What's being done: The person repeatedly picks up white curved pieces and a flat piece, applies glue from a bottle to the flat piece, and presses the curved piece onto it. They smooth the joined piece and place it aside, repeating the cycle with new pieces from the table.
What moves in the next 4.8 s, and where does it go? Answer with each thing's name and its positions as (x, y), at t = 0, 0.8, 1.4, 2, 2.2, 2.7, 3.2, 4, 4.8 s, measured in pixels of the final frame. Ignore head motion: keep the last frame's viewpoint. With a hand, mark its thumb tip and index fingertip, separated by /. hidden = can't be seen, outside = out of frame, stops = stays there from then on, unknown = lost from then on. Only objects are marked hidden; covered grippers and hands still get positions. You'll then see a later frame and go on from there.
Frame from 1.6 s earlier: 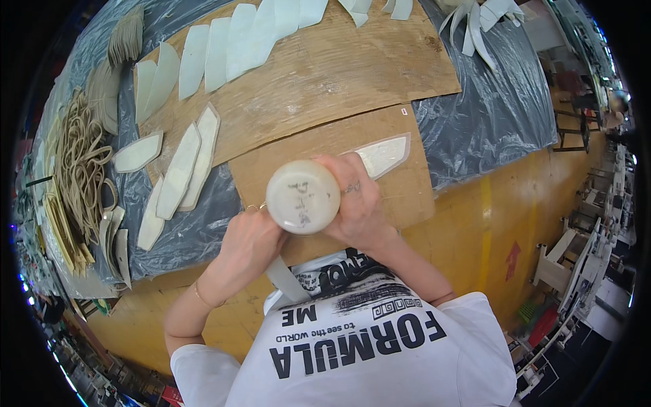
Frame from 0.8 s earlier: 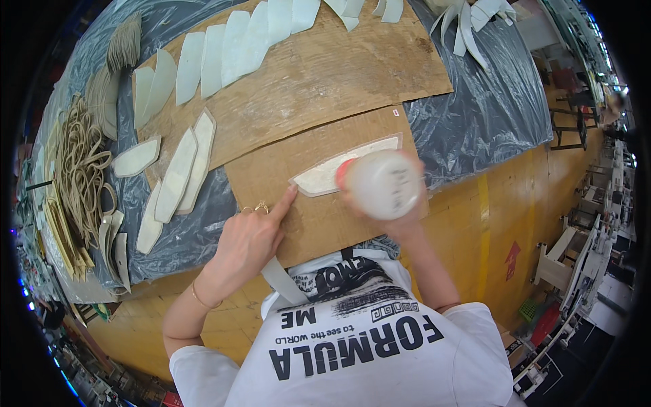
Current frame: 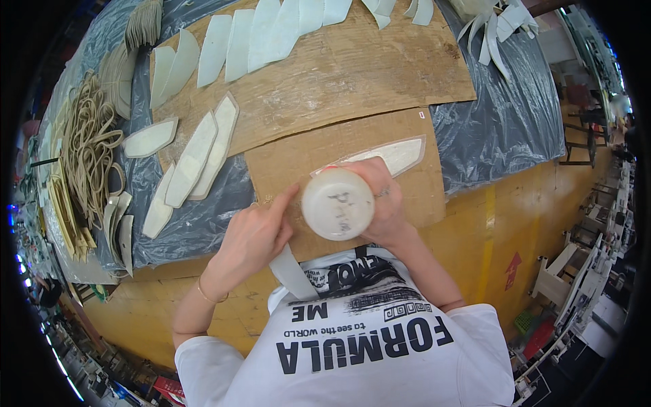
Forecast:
glue bottle with red label: (338, 205) (463, 139) (501, 110) (476, 44) stops
white curved piece: (291, 272) (294, 273) (256, 260) (271, 215) (359, 212) (374, 171) (364, 167) stops
left hand: (286, 224)/(294, 183) (284, 225)/(311, 181) (235, 206)/(243, 195) (216, 215)/(215, 205) (303, 209)/(287, 198) (332, 194)/(326, 169) (321, 187)/(317, 166) (321, 185)/(317, 169) (342, 201)/(356, 183)
right hand: (327, 208)/(340, 170) (424, 150)/(460, 124) (487, 101)/(500, 90) (454, 52)/(491, 40) (476, 101)/(500, 77) (412, 161)/(419, 146) (400, 161)/(408, 146) stops

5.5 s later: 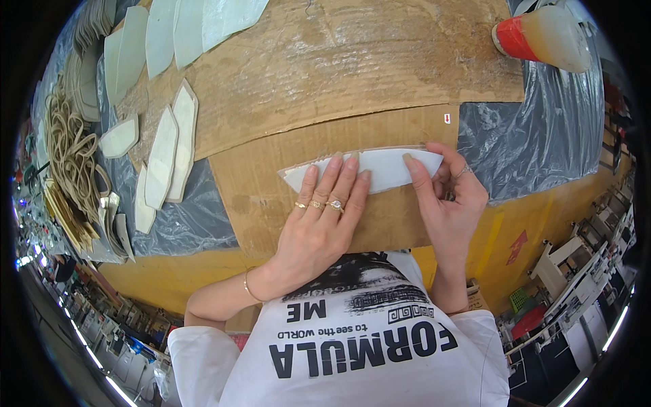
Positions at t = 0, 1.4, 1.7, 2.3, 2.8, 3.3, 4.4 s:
right hand: (411, 163)/(428, 147) (418, 168)/(433, 160) (417, 168)/(429, 158) (414, 171)/(423, 157) (382, 194)/(383, 164) (375, 201)/(363, 162) (377, 201)/(353, 164)

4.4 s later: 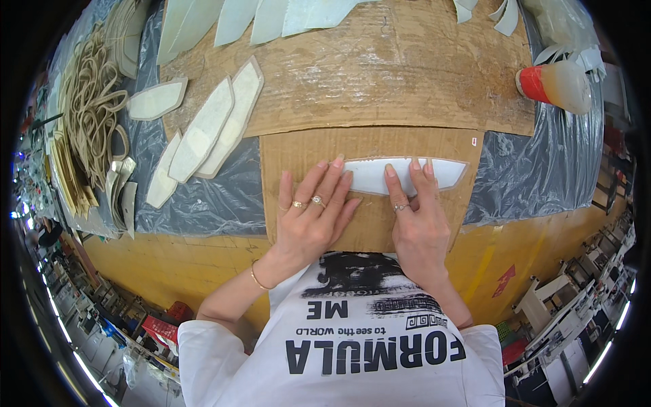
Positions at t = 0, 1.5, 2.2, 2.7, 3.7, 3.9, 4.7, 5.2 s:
flat cream piece with tan edge: (392, 175) (392, 175) (392, 175) (395, 171) (392, 185) (409, 195) (367, 189) (363, 174)
white curved piece: (392, 176) (392, 176) (392, 176) (396, 175) (392, 190) (403, 203) (359, 194) (355, 176)
left hand: (347, 200)/(343, 177) (362, 226)/(365, 179) (361, 225)/(352, 178) (338, 188)/(328, 160) (366, 107)/(387, 136) (382, 146)/(397, 156) (391, 117)/(394, 165) (393, 150)/(388, 145)
right hand: (402, 208)/(389, 169) (407, 205)/(393, 172) (406, 195)/(403, 167) (404, 179)/(414, 156) (401, 207)/(395, 202) (408, 209)/(406, 207) (363, 228)/(375, 217) (366, 216)/(362, 208)

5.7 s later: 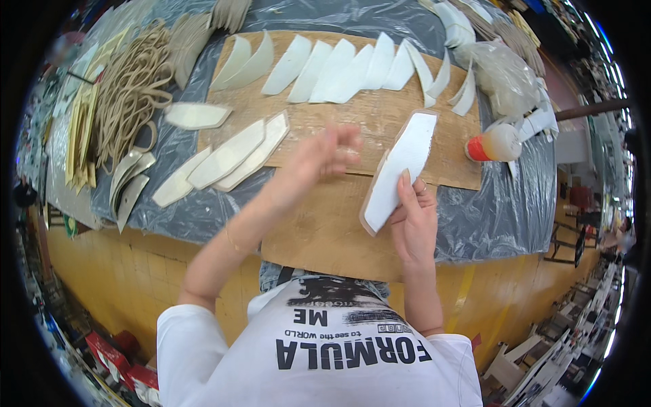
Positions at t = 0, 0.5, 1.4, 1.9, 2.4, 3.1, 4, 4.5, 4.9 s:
flat cream piece with tan edge: (398, 175) (395, 188) (349, 185) (350, 163) (360, 181) (361, 186) (188, 149) (116, 174) (118, 172)
white curved piece: (401, 172) (397, 190) (351, 187) (353, 162) (361, 180) (361, 186) hidden hidden hidden
left hand: (347, 144)/(358, 134) (356, 223)/(361, 202) (258, 153)/(298, 147) (299, 158)/(310, 136) (312, 191)/(325, 145) (355, 186)/(355, 163) (170, 166)/(164, 138) (110, 182)/(107, 180) (102, 184)/(104, 177)
right hand: (401, 179)/(393, 181) (417, 188)/(405, 179) (388, 182)/(379, 166) (395, 160)/(393, 143) (375, 179)/(403, 140) (372, 185)/(406, 156) (376, 153)/(377, 125) (392, 159)/(392, 139) (390, 160)/(390, 141)

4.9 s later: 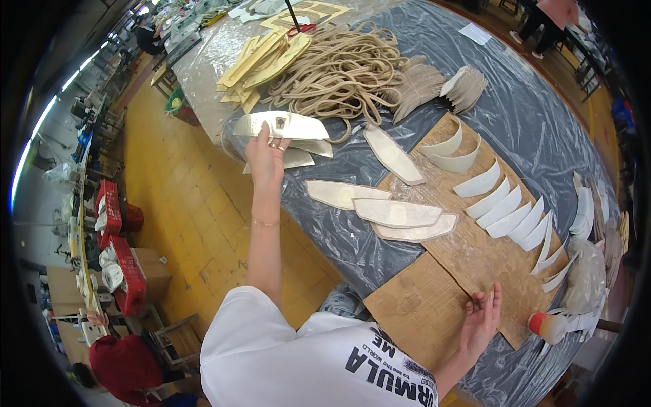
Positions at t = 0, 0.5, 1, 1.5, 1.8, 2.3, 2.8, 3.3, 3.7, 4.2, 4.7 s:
flat cream piece with tan edge: (281, 125) (408, 205) (413, 225) (256, 118) (267, 127) (280, 128) stops
flat cream piece with tan edge: (398, 214) (398, 214) (398, 214) (398, 214) (398, 214) (402, 211) (405, 177) (407, 207) stops
flat cream piece with tan edge: (417, 230) (417, 230) (417, 230) (417, 230) (417, 230) (417, 230) (414, 224) (455, 245) (439, 321) (440, 318) (442, 317)
left hand: (267, 125)/(271, 120) (377, 180)/(401, 171) (388, 195)/(411, 190) (240, 121)/(214, 121) (253, 127)/(212, 132) (390, 219)/(396, 194) (395, 189)/(389, 189) (399, 213)/(396, 189) (417, 325)/(436, 302) (424, 313)/(433, 291) (428, 321)/(441, 314)
right hand: (489, 296)/(496, 281) (465, 257)/(454, 252) (446, 270)/(440, 268) (481, 353)/(457, 291) (536, 355)/(410, 364) (493, 358)/(392, 351) (407, 253)/(420, 237) (459, 268)/(463, 254) (422, 344)/(436, 336) (451, 338)/(479, 329) (490, 315)/(500, 307)

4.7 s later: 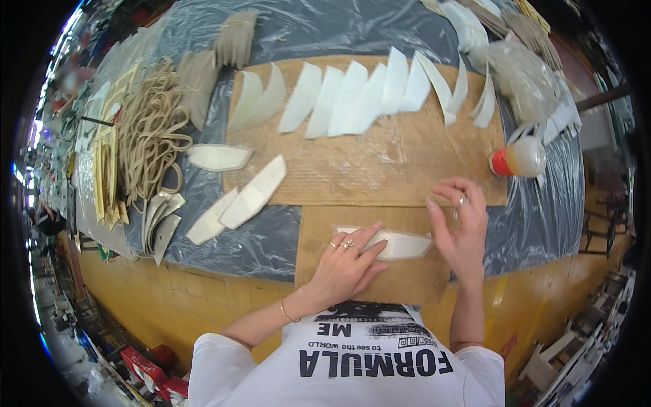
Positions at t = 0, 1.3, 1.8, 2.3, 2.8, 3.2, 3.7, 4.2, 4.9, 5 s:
white curved piece: (347, 98) (347, 98) (347, 98) (323, 72) (357, 244) (376, 274) (386, 266) (385, 250) stops
left hand: (375, 258)/(380, 243) (310, 127)/(303, 107) (315, 135)/(336, 121) (303, 74)/(308, 72) (375, 198)/(417, 148) (368, 281)/(383, 241) (359, 277)/(371, 246) (363, 269)/(372, 238) (365, 266)/(376, 235) (365, 264)/(376, 235)
right hand: (430, 207)/(432, 191) (410, 154)/(409, 139) (375, 144)/(374, 119) (359, 146)/(364, 117) (404, 219)/(407, 153) (413, 265)/(450, 217) (425, 266)/(443, 246) (422, 251)/(430, 243) stops

